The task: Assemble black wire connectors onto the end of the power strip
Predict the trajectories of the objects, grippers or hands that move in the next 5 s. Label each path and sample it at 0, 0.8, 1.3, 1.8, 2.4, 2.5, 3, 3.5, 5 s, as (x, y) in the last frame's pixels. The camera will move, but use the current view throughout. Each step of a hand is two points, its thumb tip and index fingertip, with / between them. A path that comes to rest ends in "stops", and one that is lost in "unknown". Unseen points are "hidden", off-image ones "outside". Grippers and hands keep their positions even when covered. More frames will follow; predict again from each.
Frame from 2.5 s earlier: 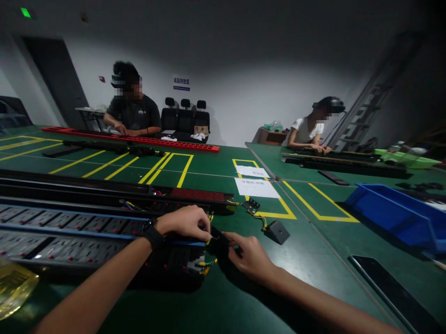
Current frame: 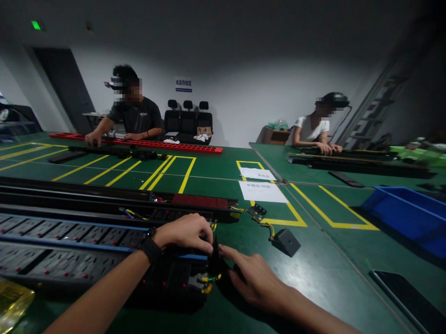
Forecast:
right hand: (232, 275)/(217, 251) (230, 274)/(216, 247) (227, 275)/(212, 247) (230, 272)/(211, 247) (228, 280)/(212, 246) (227, 281)/(213, 246) (227, 284)/(212, 248) (227, 284)/(211, 247) (229, 275)/(215, 249)

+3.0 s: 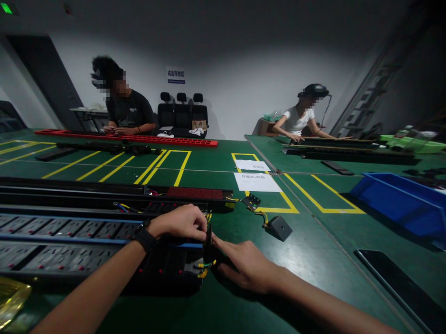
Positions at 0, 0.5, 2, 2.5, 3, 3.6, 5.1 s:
long black power strip housing with red panel: (120, 193) (120, 193) (120, 193) (120, 193) (120, 193) (120, 193) (89, 191)
left hand: (207, 240)/(204, 240) (208, 240)/(204, 240) (206, 240)/(203, 239) (206, 237)/(198, 238) (206, 236)/(197, 237) (207, 230)/(194, 233) (207, 231)/(196, 235)
right hand: (222, 269)/(207, 237) (223, 269)/(207, 236) (224, 261)/(210, 238) (230, 256)/(222, 256) (230, 257)/(222, 256) (231, 216)/(228, 195) (215, 205)/(210, 191)

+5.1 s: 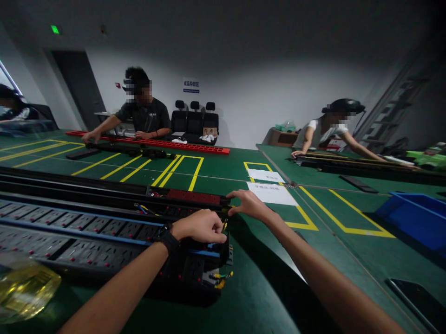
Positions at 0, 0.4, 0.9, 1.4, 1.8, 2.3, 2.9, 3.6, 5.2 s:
black box-shaped connector housing: (307, 242) (307, 242) (307, 242) (307, 242) (307, 242) (302, 239) (309, 230) (314, 234) (314, 234)
long black power strip housing with red panel: (121, 190) (120, 190) (164, 196) stops
right hand: (229, 212)/(225, 198) (226, 211)/(223, 198) (244, 212)/(239, 201) (254, 271)/(248, 268) (256, 265)/(251, 265) (285, 237)/(290, 224) (299, 225)/(297, 217) (272, 245)/(263, 229) (273, 284)/(259, 287)

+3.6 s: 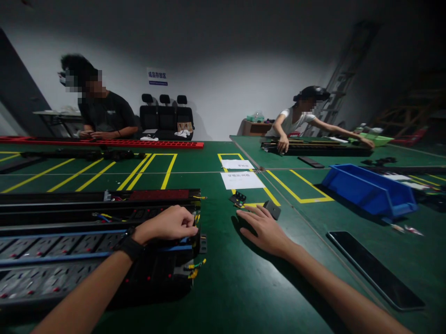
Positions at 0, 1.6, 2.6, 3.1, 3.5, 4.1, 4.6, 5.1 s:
brass screw: hidden (227, 245) (212, 296) hidden hidden hidden hidden hidden
left hand: (196, 231)/(182, 234) (195, 230)/(182, 235) (196, 222)/(178, 229) (228, 319)/(221, 315) (226, 304)/(225, 310) (215, 298)/(220, 305) (196, 252)/(198, 260) (193, 253)/(194, 265)
right hand: (242, 228)/(234, 215) (243, 263)/(231, 269) (241, 234)/(238, 238) (241, 236)/(237, 237) stops

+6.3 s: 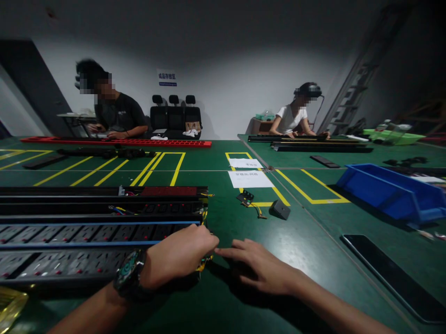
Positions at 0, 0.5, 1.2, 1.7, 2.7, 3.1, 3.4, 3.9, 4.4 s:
left hand: (203, 249)/(208, 260) (206, 256)/(212, 263) (202, 258)/(202, 258) (204, 258)/(201, 263) (205, 257)/(198, 265) (211, 231)/(206, 219) (214, 240)/(208, 228) (212, 244)/(206, 229) (214, 245)/(206, 236)
right hand: (239, 278)/(214, 254) (234, 276)/(211, 258) (237, 279)/(215, 251) (236, 273)/(220, 257) (236, 266)/(215, 253) (244, 248)/(230, 243) stops

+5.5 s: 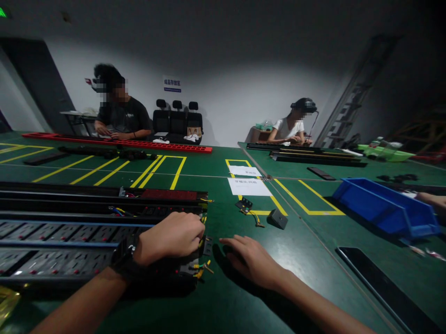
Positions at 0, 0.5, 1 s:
right hand: (232, 256)/(220, 245) (208, 248)/(210, 244) (219, 245)/(215, 240)

